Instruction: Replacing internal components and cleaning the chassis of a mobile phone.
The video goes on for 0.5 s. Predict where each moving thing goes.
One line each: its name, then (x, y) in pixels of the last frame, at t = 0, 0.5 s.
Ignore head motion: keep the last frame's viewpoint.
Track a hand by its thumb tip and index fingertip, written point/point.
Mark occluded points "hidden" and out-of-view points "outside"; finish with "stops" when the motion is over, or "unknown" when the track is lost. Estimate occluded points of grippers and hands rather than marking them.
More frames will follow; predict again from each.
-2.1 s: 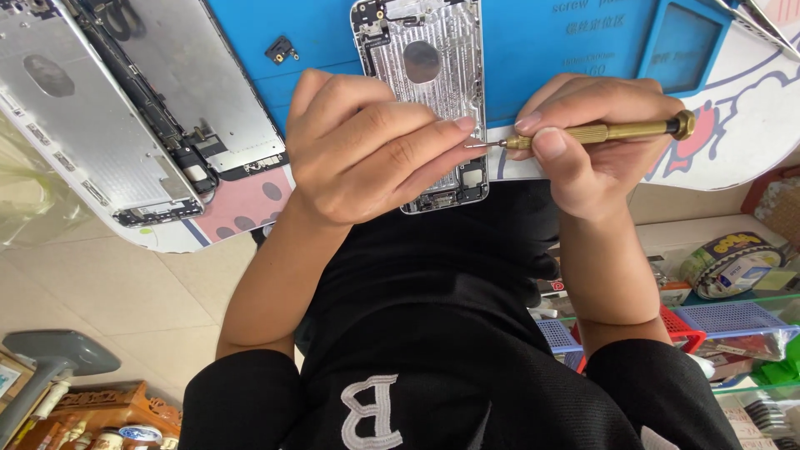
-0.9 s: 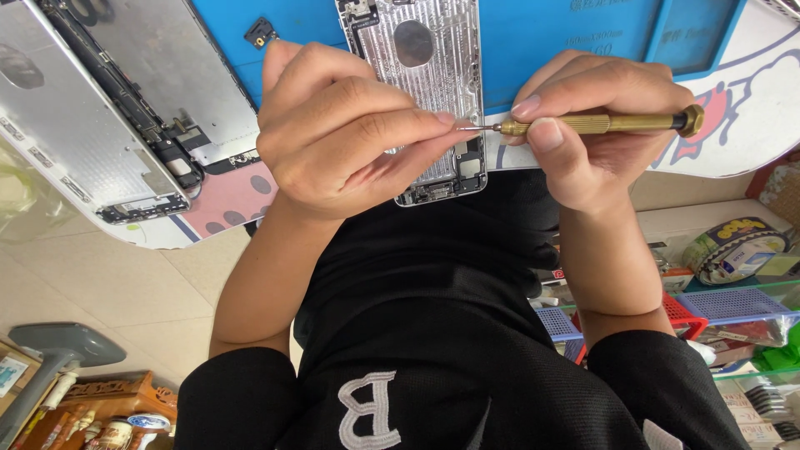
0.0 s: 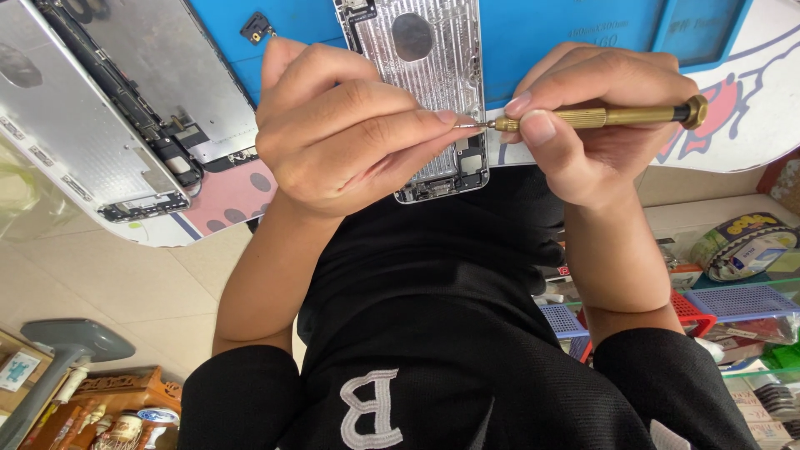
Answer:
left hand: (477, 127)/(447, 113) (485, 155)/(448, 93)
right hand: (527, 105)/(531, 102) (547, 106)/(544, 100)

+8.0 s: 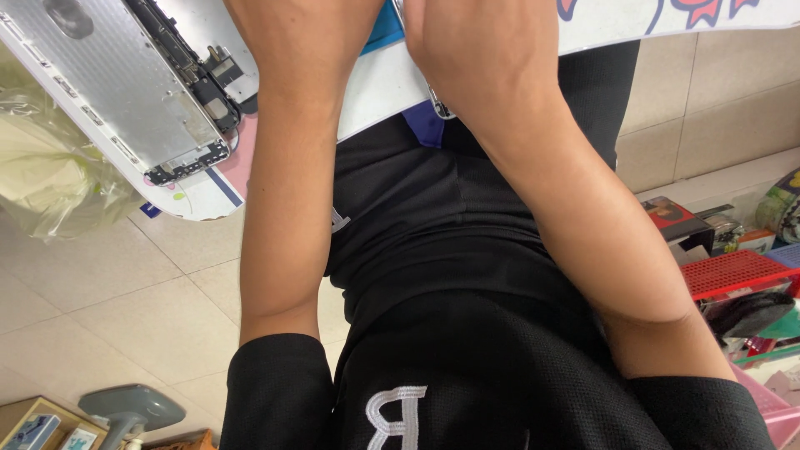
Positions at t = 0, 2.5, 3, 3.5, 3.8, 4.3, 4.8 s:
brass precision screwdriver: hidden outside outside (522, 33) (532, 26) (530, 23) (525, 25)
small black phone component: hidden hidden outside outside outside (465, 93) (454, 98)

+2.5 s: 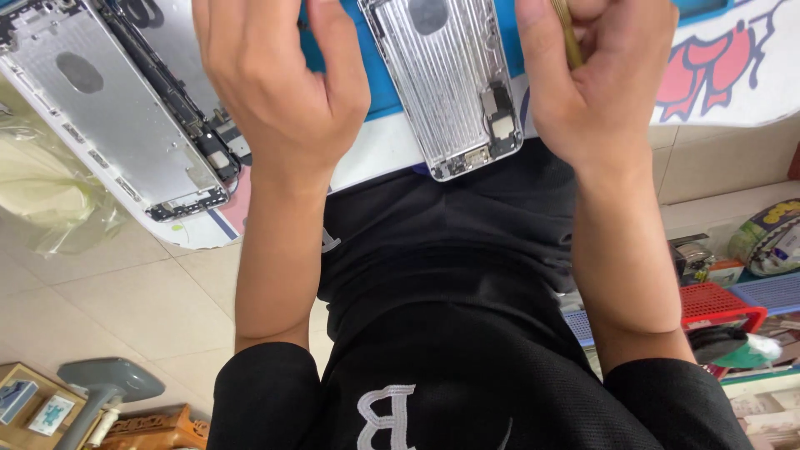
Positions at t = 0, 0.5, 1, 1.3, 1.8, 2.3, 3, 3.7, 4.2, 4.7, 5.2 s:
brass precision screwdriver: (566, 27) (573, 37) (530, 104) (540, 106) (538, 122) (533, 123) (515, 140) (505, 146) (506, 138) (522, 38) outside
small black phone component: hidden (282, 12) (282, 30) (285, 34) (471, 178) (460, 181) (447, 180) (435, 194) (432, 179) (448, 105) outside
ribbed silver phone chassis: (444, 63) (444, 63) (439, 43) (435, 29) stops
left hand: outside (297, 77)/(286, 53) (295, 49)/(269, 44) (286, 43)/(267, 41) (464, 196)/(441, 178) (446, 199)/(436, 189) (442, 196)/(438, 186) (418, 194)/(419, 183) (416, 175)/(415, 173) (396, 126)/(398, 109) (406, 65)/(392, 25)
right hand: outside/(566, 9) (538, 72)/(524, 69) (471, 163)/(485, 122) (473, 166)/(494, 125) (490, 168)/(499, 152) (478, 171)/(489, 151) (443, 189)/(453, 152) (438, 192)/(451, 164) (439, 180)/(453, 156) (452, 113)/(465, 82) outside

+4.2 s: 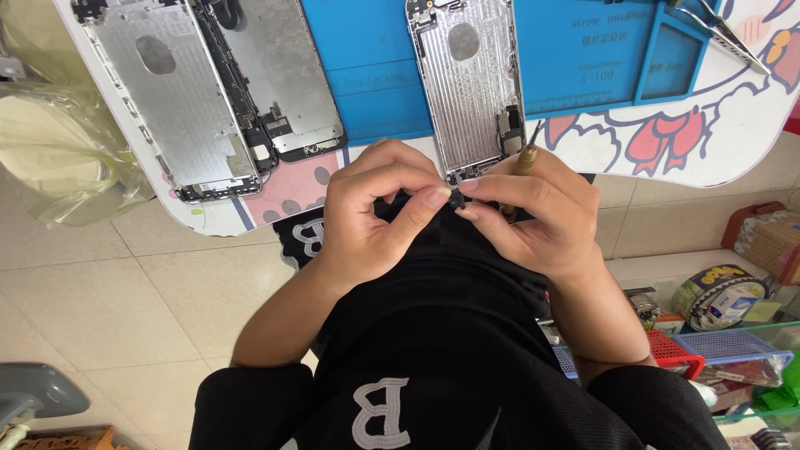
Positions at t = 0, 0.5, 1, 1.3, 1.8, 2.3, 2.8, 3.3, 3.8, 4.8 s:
brass precision screwdriver: (521, 170) (541, 94) outside outside (490, 18) outside (484, 4) (484, 4) outside (493, 31)
small black phone component: (456, 198) (475, 138) (436, 19) (430, 21) (431, 24) (432, 27) (432, 27) (435, 28) (437, 17) (457, 107)
left hand: (444, 192)/(442, 190) (432, 149)/(434, 135) (440, 101)/(436, 68) (438, 88)/(432, 47) (422, 77)/(426, 22) (406, 67)/(415, 22) (405, 61)/(408, 20) (424, 79)/(425, 29) (430, 77)/(428, 32) (458, 123)/(450, 107)
right hand: (459, 200)/(477, 179) (476, 146)/(493, 122) (467, 49)/(461, 15) (466, 50)/(445, 10) (470, 58)/(455, 39) (473, 61)/(463, 21) (478, 49)/(461, 29) (477, 51)/(464, 32) (487, 46)/(477, 27) (465, 94)/(477, 82)

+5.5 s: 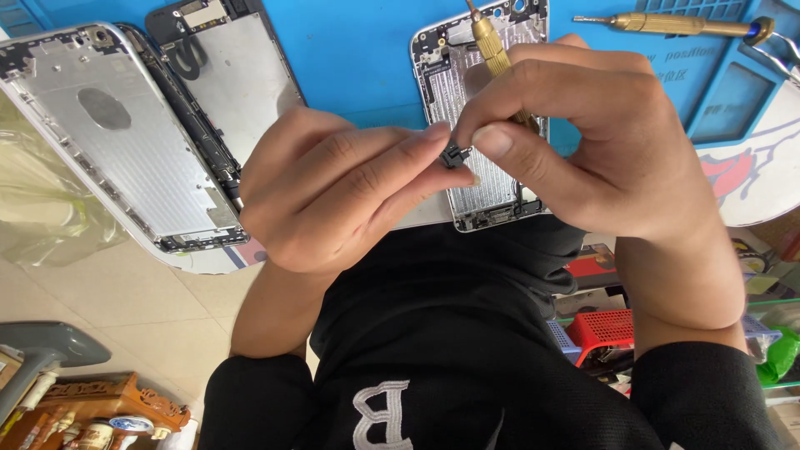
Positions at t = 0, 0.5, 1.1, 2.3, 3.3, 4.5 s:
brass precision screwdriver: (498, 65) (514, 66) (502, 90) (521, 103) (517, 59) (526, 72)
small black phone component: (454, 155) (446, 175) (455, 190) (468, 187) hidden (443, 55)
left hand: (469, 170)/(437, 130) (464, 198)/(434, 153) (457, 201)/(440, 186) (468, 195)/(451, 184) (455, 144)/(450, 101) (456, 139)/(459, 93)
right hand: (482, 129)/(477, 131) (470, 156)/(480, 144) (461, 194)/(469, 163) (470, 202)/(476, 166) (450, 45)/(465, 50) (490, 78)/(481, 61)

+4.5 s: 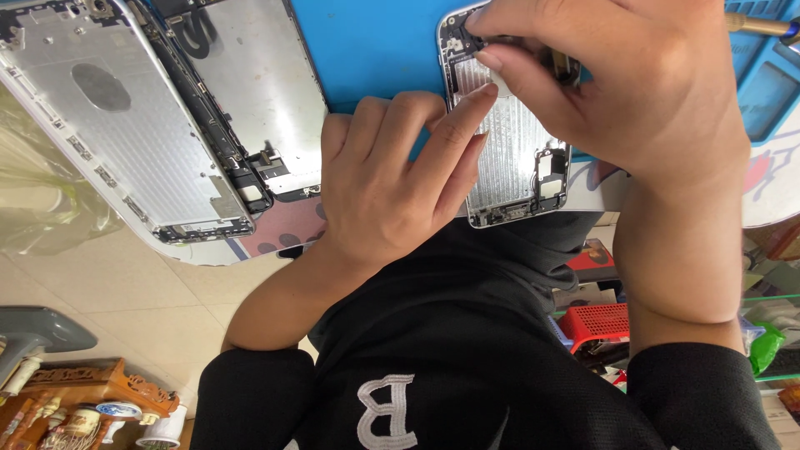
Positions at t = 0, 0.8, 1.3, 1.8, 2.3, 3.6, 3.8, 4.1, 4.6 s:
brass precision screwdriver: (562, 63) (540, 58) (548, 78) hidden hidden (612, 200) (614, 199) (603, 183) (577, 160)
small black phone component: (474, 40) (464, 30) (473, 29) (475, 28) (474, 48) (489, 227) (497, 226) (529, 252) (513, 255)
left hand: (479, 131)/(488, 82) (469, 127)/(487, 73) (472, 127)/(494, 76) (475, 135)/(497, 83) (474, 149)/(492, 113) (495, 228)/(509, 222) (498, 212)/(515, 198) (488, 287)/(505, 259) (518, 281)/(515, 252)
right hand: (522, 67)/(516, 48) (573, 72)/(575, 40) (561, 57)/(562, 43) (573, 87)/(574, 78) (581, 112)/(584, 102) (487, 251)/(525, 226) (498, 227)/(524, 221) (528, 261)/(539, 213) (526, 237)/(530, 222)

